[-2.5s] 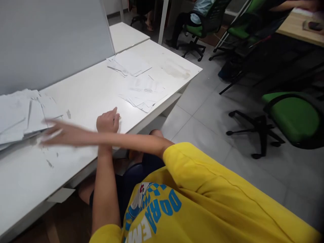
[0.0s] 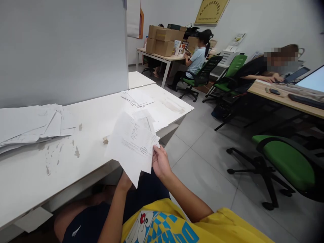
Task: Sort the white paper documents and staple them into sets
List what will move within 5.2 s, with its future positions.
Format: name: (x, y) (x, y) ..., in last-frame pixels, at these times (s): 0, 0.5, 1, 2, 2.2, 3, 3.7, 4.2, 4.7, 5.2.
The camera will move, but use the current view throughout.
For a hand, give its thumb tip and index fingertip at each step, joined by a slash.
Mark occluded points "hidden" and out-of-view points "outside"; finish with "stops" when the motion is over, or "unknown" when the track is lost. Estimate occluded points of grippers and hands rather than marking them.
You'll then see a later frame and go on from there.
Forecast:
white paper set with oval stamp: (133, 145) (121, 152) (128, 161) (123, 159) (112, 157) (97, 136) (89, 127) (95, 134) (145, 140) (146, 136)
cream stapler: (106, 140) (106, 140) (106, 140) (106, 140) (106, 140) (106, 140) (106, 140) (106, 140) (106, 140) (116, 136)
left hand: (136, 165)/(133, 149) (109, 164)/(112, 149) (114, 160)/(107, 152) (98, 161)/(94, 158) (93, 162)/(90, 160) (79, 147)/(76, 148) (87, 145)/(76, 138) (81, 139)/(82, 137) (116, 138)/(114, 129) (115, 139)/(114, 135)
right hand: (154, 145)/(155, 144) (144, 159)/(143, 156) (150, 153)/(149, 151) (146, 164)/(145, 163) (142, 154)/(139, 154) (118, 136)/(123, 127) (114, 133)/(117, 123) (115, 136)/(114, 129) (148, 147)/(149, 151) (144, 143)/(145, 141)

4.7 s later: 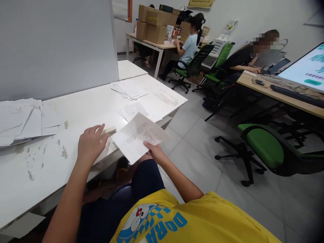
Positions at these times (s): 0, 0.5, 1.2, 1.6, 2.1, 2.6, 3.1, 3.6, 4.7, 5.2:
white paper set with oval stamp: (139, 137) (140, 132) (139, 131) (139, 128) (148, 128) (126, 135) outside outside outside outside
white paper set with printed table: (134, 111) (134, 111) (134, 111) (134, 111) (134, 111) (134, 111) (134, 111) (134, 111) (142, 115) (144, 112)
left hand: (107, 135)/(105, 126) (107, 137)/(105, 132) (109, 136)/(111, 129) (109, 135)/(112, 129) (108, 134)/(110, 127) (97, 145)/(95, 135) outside outside (30, 139)/(18, 128) (29, 138)/(21, 128)
right hand: (142, 144)/(143, 147) (137, 140)/(139, 137) (137, 139)/(139, 137) (138, 135)/(140, 135) (146, 134)/(148, 139) (128, 151)/(130, 160) (139, 138)/(136, 132) (139, 131)/(142, 123) (159, 117)/(163, 114) (156, 108)/(159, 108)

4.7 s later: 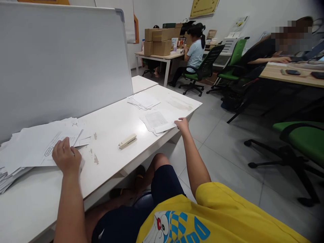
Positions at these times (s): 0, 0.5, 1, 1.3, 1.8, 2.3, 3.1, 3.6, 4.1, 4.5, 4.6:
white paper set with printed table: (158, 121) (160, 119) (151, 125) (154, 148) (156, 154) (149, 150) (136, 137) (140, 139) (163, 136) (160, 141) (160, 141)
left hand: (74, 147)/(67, 139) (73, 146)/(68, 139) (149, 169)/(146, 159) (144, 150)/(143, 146) (133, 154)/(133, 155) (135, 154)/(131, 149) (125, 145)/(118, 141) (125, 146)/(120, 143) (133, 144)/(129, 135) (128, 148)/(133, 139) (129, 148)/(133, 139)
right hand: (174, 122)/(178, 119) (171, 114)/(173, 113) (163, 126)/(162, 126) (166, 150)/(166, 149) (172, 145)/(171, 144) (164, 149)/(161, 145) (153, 134)/(153, 132) (155, 141)/(154, 140) (173, 141)/(172, 140) (174, 143)/(175, 142) (174, 144)/(174, 143)

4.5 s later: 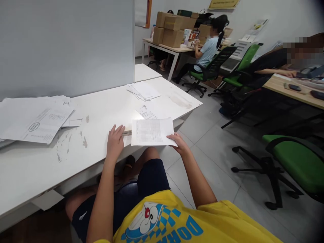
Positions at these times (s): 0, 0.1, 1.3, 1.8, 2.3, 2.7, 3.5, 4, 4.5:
white paper set with printed table: (153, 132) (152, 133) (167, 130) (32, 86) (29, 118) (23, 116) stops
small white papers with QR code: (148, 113) (148, 113) (148, 113) (148, 113) (148, 113) (148, 113) (147, 131) (146, 128) (156, 107)
left hand: (120, 135)/(126, 127) (120, 136)/(126, 127) (125, 142)/(129, 128) unknown
right hand: (167, 136)/(168, 136) (166, 137)/(167, 137) (178, 132)/(179, 129) (71, 117)/(74, 116) (52, 107)/(61, 103) (144, 110)/(146, 106) (150, 132)/(153, 119) (153, 133)/(154, 117) (154, 98)/(161, 95)

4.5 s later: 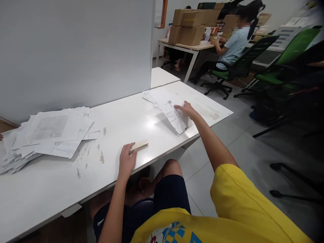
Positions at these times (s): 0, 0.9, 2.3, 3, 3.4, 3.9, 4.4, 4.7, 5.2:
small white papers with QR code: (176, 117) (167, 111) (164, 113) (163, 113) (163, 115) (164, 114) (163, 114) (164, 114) (164, 118)
right hand: (174, 107)/(181, 102) (166, 107)/(175, 99) (168, 106)/(174, 103) (168, 107)/(174, 103) (169, 108)/(174, 103) (169, 108)/(175, 104) (168, 110)/(176, 106) (169, 109)/(177, 104) (174, 110)/(177, 105)

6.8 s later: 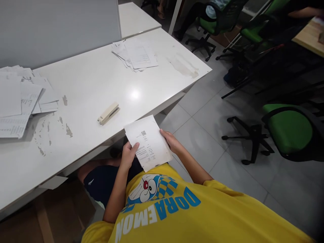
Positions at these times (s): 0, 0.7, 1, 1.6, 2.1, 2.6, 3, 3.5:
small white papers with QR code: (148, 142) (146, 152) (142, 154) (143, 114) (142, 113) (143, 113) (142, 113) (140, 114)
cream stapler: (108, 113) (108, 113) (108, 113) (113, 110) (114, 113) stops
left hand: (139, 142)/(139, 140) (141, 154)/(143, 151) (132, 153)/(132, 156) (111, 116)/(112, 107) stops
right hand: (159, 129)/(154, 134) (157, 144)/(156, 141) (157, 161)/(155, 162) (145, 124)/(150, 131) (144, 122)/(147, 126) (148, 121)/(150, 125) (144, 122)/(148, 126) (141, 122)/(147, 128)

